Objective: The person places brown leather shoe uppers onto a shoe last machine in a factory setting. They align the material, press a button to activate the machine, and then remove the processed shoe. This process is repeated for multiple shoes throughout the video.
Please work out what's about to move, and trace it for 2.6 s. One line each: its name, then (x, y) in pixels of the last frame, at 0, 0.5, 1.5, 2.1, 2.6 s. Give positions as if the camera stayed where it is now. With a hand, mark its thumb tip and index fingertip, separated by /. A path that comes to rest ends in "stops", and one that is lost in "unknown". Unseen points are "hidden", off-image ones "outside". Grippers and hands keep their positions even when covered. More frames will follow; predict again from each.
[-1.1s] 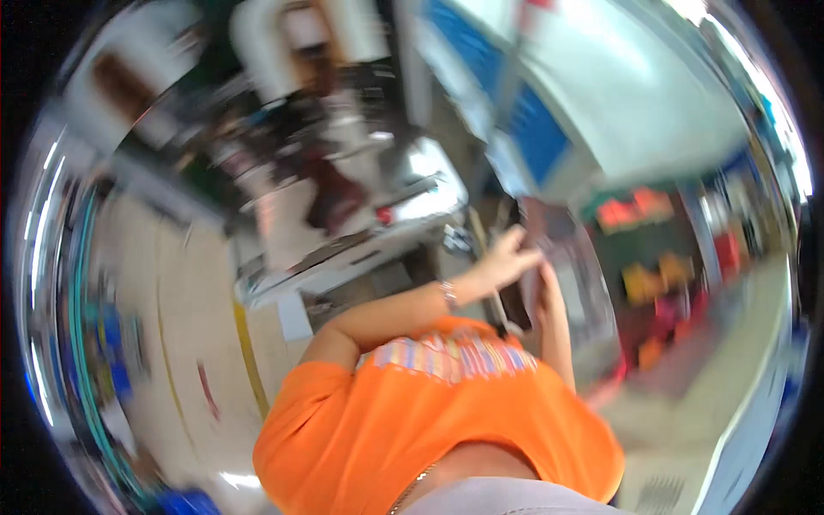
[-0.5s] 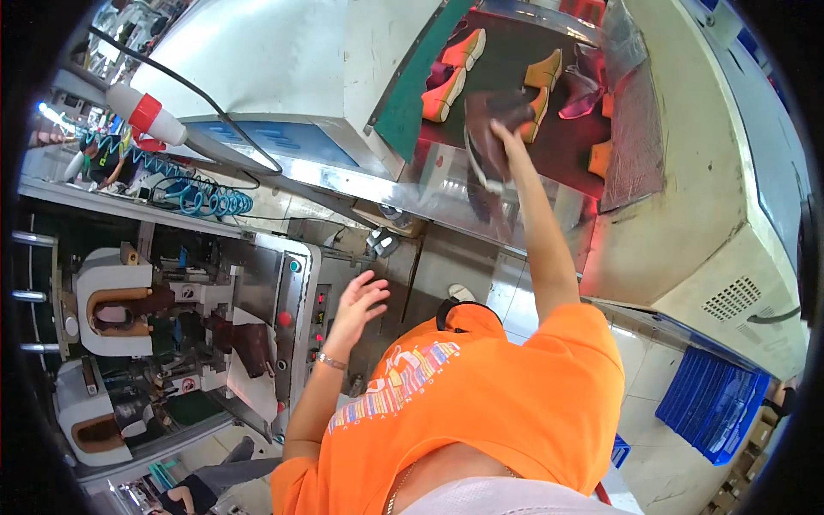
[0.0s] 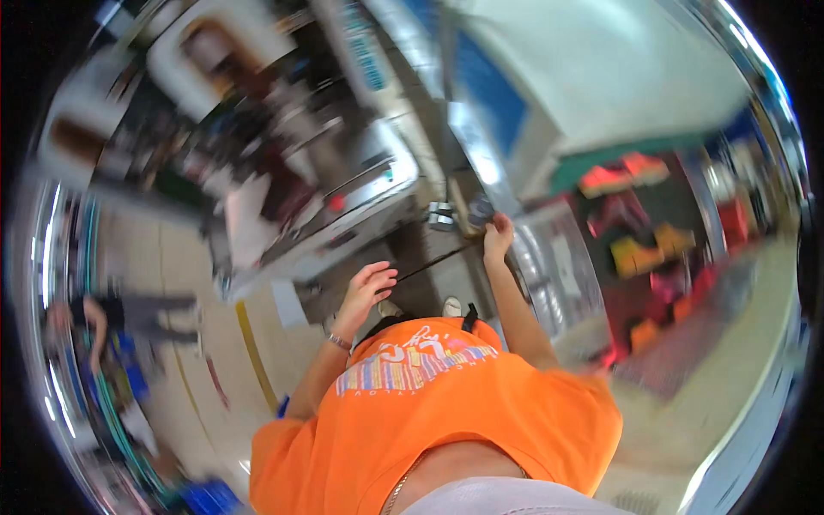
brown leather shoe upper: (285, 191) (285, 191) (220, 254) (202, 246) (176, 201)
left hand: (385, 276)/(388, 265) (330, 305)/(331, 295) (168, 265)/(182, 258) (137, 267)/(147, 255) (127, 210)/(131, 206)
right hand: (490, 221)/(498, 212) (329, 171)/(333, 168) (146, 256)/(155, 237) (170, 226)/(166, 221) (150, 171)/(147, 165)

